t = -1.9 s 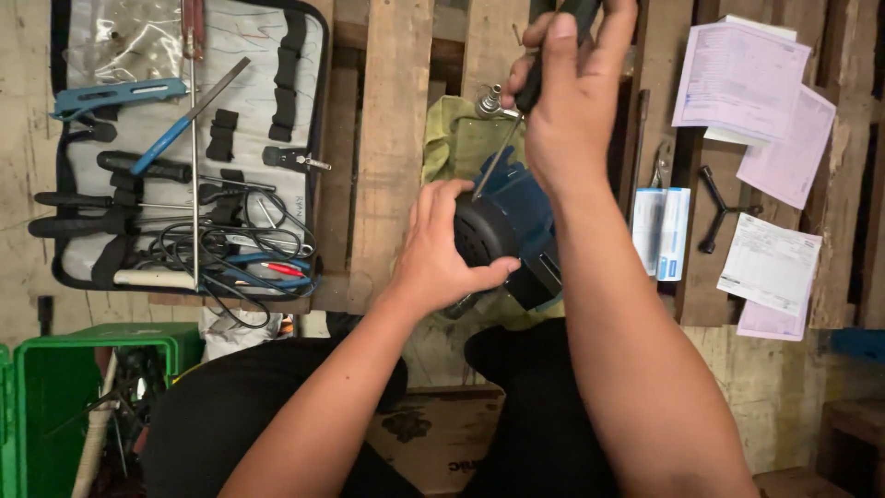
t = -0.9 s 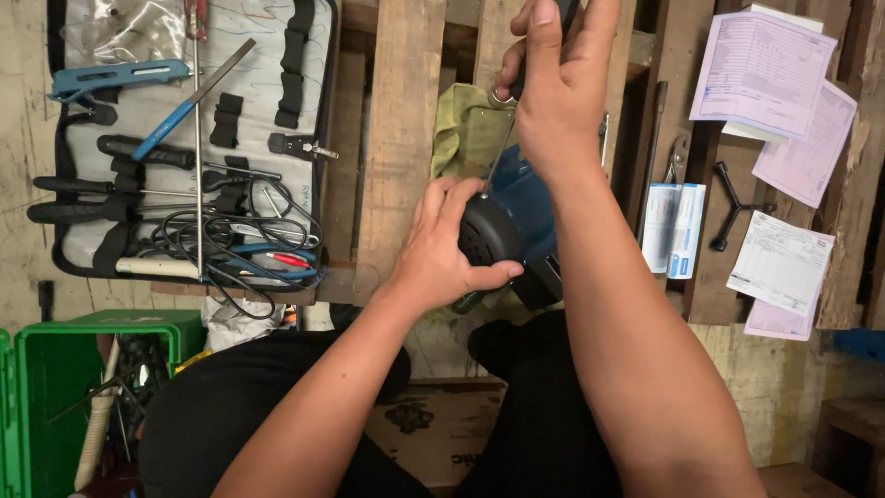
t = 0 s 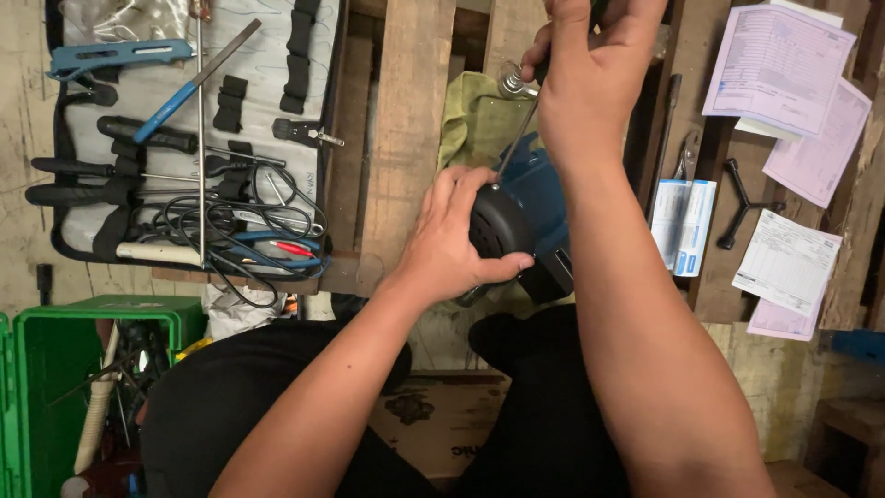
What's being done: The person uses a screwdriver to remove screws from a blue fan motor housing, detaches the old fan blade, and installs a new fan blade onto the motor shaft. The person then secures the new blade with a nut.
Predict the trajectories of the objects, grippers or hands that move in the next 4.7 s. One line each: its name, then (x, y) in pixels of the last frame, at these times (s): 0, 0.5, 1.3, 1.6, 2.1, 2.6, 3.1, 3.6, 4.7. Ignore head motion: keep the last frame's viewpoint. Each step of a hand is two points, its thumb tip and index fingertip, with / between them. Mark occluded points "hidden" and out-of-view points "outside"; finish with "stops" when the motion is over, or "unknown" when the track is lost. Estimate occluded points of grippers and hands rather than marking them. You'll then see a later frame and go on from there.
black-handled screwdriver: (539, 80) (535, 87) (529, 85) (528, 83) (529, 85) (530, 86) (530, 88) (528, 90) (521, 92)
right hand: outside outside outside/(549, 1) outside outside/(556, 13) outside/(562, 14) outside (552, 4)/(564, 1) (531, 3)/(532, 31)

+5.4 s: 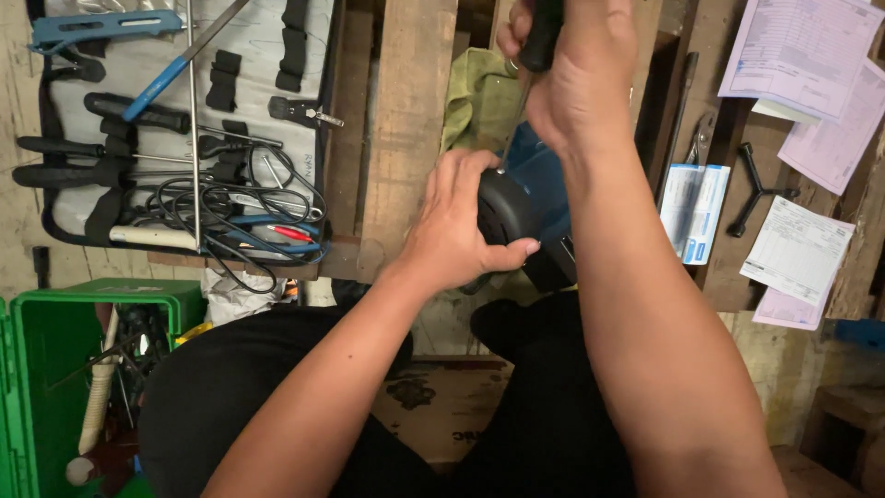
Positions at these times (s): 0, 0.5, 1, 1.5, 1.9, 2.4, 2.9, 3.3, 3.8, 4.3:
black-handled screwdriver: (534, 66) (533, 61) (584, 53) (599, 209) (592, 247) stops
blue pump motor: (536, 199) (538, 200) (547, 198) (552, 189) (563, 205) (565, 200) (564, 197) (554, 201) stops
black round fan cover: (505, 210) (508, 211) (507, 209) (515, 202) (515, 204) (522, 208) (510, 203) (439, 164) (408, 134) (387, 148)
left hand: (534, 245)/(500, 169) (534, 246)/(499, 169) (529, 245)/(500, 170) (540, 235)/(506, 154) (538, 222)/(501, 148) (551, 258)/(503, 151) (535, 251)/(493, 143) (425, 176)/(414, 64) (345, 117)/(390, 91) (347, 141)/(336, 113)
right hand: outside outside outside (571, 247)/(593, 207) (564, 264)/(590, 221) (569, 266)/(595, 223) (568, 265)/(595, 222) (573, 265)/(595, 232) (571, 267)/(596, 224) (565, 279)/(591, 232)

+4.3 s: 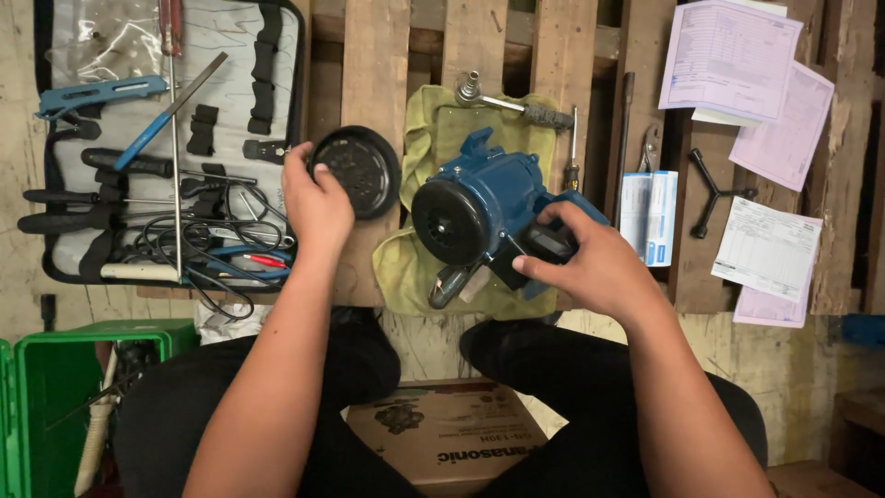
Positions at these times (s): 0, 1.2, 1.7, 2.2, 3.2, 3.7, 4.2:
black-handled screwdriver: (542, 243) (603, 190) (592, 175) (595, 175) (610, 211) (602, 205) (597, 229)
blue pump motor: (492, 205) (501, 197) (493, 176) (496, 169) (521, 204) (504, 187) (491, 198)
green-handled screwdriver: (455, 279) (455, 279) (455, 279) (460, 264) (404, 281) stops
left hand: (318, 170)/(307, 146) (468, 170)/(450, 151) (392, 195)/(387, 187) (445, 296)/(437, 266) (384, 245)/(379, 249) (376, 242)/(373, 248) (390, 242)/(381, 243)
right hand: (511, 274)/(537, 231) (562, 183)/(559, 183) (555, 174)/(560, 193) (557, 165)/(566, 192) (580, 213)/(572, 207) (569, 198)/(575, 218) (554, 218)/(553, 224)

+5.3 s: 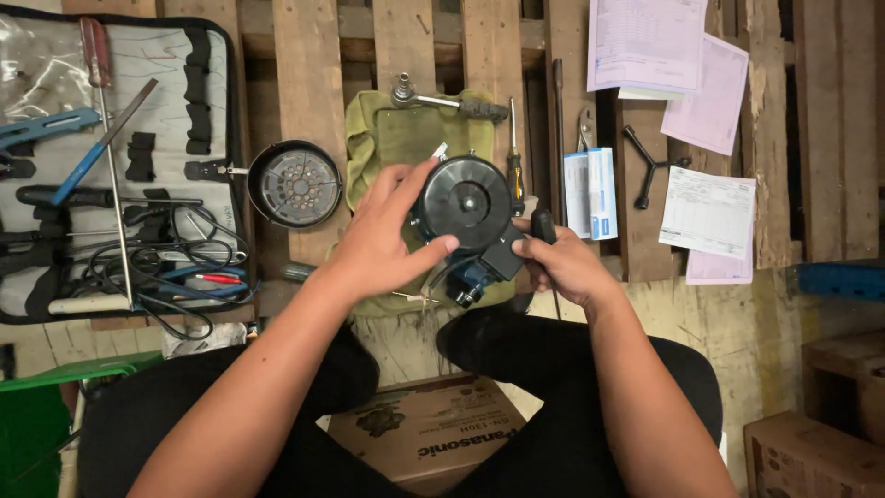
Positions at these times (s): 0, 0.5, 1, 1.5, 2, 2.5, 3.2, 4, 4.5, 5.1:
black-handled screwdriver: (545, 242) (533, 231) (598, 161) (560, 153) (551, 158) (520, 182) (518, 164) (530, 187) (547, 175) (550, 163)
left hand: (451, 248)/(436, 161) (455, 243)/(442, 163) (473, 259)/(432, 159) (464, 261)/(431, 163) (464, 261)/(429, 163) (465, 261)/(430, 162) (439, 248)/(430, 165) (469, 265)/(425, 153) (479, 264)/(434, 147) (481, 266)/(455, 159)
right hand: (513, 249)/(510, 228) (520, 249)/(519, 233) (602, 160)/(702, 56) (570, 153)/(630, 101) (567, 158)/(623, 109) (556, 192)/(556, 158) (597, 134)/(516, 146) (595, 106)/(514, 186) (614, 91)/(524, 171) (650, 175)/(536, 140)

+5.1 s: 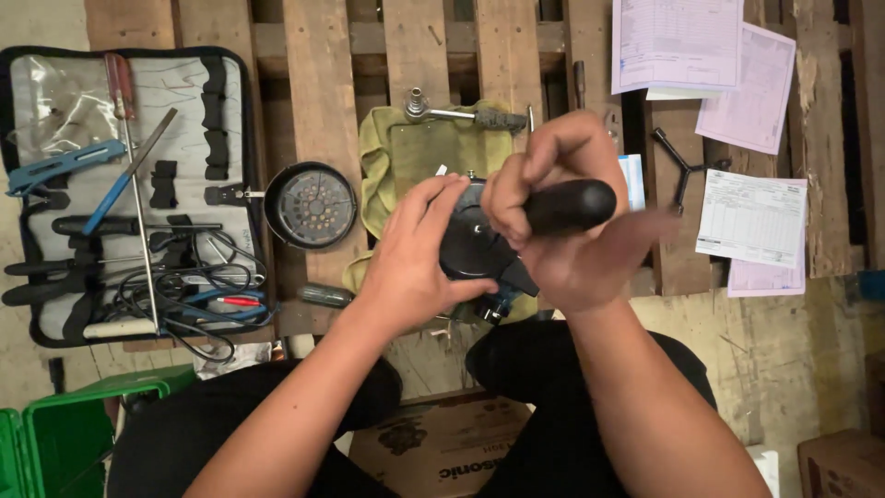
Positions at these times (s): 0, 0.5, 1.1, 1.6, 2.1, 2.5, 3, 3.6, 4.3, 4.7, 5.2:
black-handled screwdriver: (553, 210) (544, 223) (523, 213) (521, 207) (513, 217) (545, 223) (545, 203) (556, 234) (614, 123) (536, 142) (538, 139)
left hand: (495, 292)/(464, 183) (485, 289)/(468, 188) (478, 231)/(498, 211) (492, 232)/(490, 218) (489, 238)/(497, 224) (492, 237)/(488, 224) (484, 235)/(481, 225) (480, 234)/(480, 226) (479, 234)/(483, 230) (388, 201)/(386, 194) (339, 261)/(342, 269)
right hand: (668, 233)/(540, 179) (572, 247)/(568, 179) (591, 244)/(503, 209) (492, 252)/(493, 198) (498, 231)/(487, 224) (488, 237)/(489, 211) (501, 223)/(487, 222) (489, 239)/(482, 222) (583, 187)/(551, 188) (553, 177)/(531, 197) (520, 201)/(545, 196)

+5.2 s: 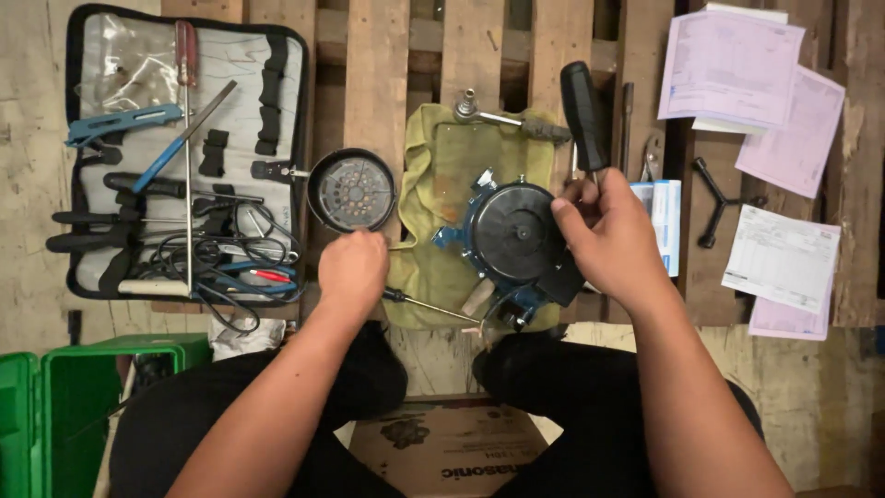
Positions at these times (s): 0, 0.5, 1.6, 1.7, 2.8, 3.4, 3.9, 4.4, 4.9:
black-handled screwdriver: (590, 152) (598, 152) (587, 151) (588, 150) (406, 189) (482, 168) (492, 170) (479, 173) (484, 172)
blue pump motor: (520, 249) (519, 248) (522, 252) (522, 251) (528, 280) (531, 253) (532, 261) stops
yellow and black screwdriver: (573, 169) (573, 169) (573, 169) (573, 169) (573, 169) (571, 182) (644, 382) (571, 361) (546, 345)
left hand: (369, 249)/(370, 257) (440, 224)/(446, 213) (480, 217)/(476, 205) (483, 217)/(473, 191) (420, 212)/(403, 174) (498, 290)/(506, 194) (506, 307)/(519, 184) (511, 303)/(505, 174) (511, 302)/(513, 180)
right hand: (564, 211)/(589, 209) (570, 204)/(589, 202) (551, 198)/(576, 198) (550, 197)/(577, 198) (643, 216)/(634, 215) (563, 216)/(581, 212) (632, 398)/(643, 365) (575, 392)/(577, 369) (548, 369)/(550, 341)

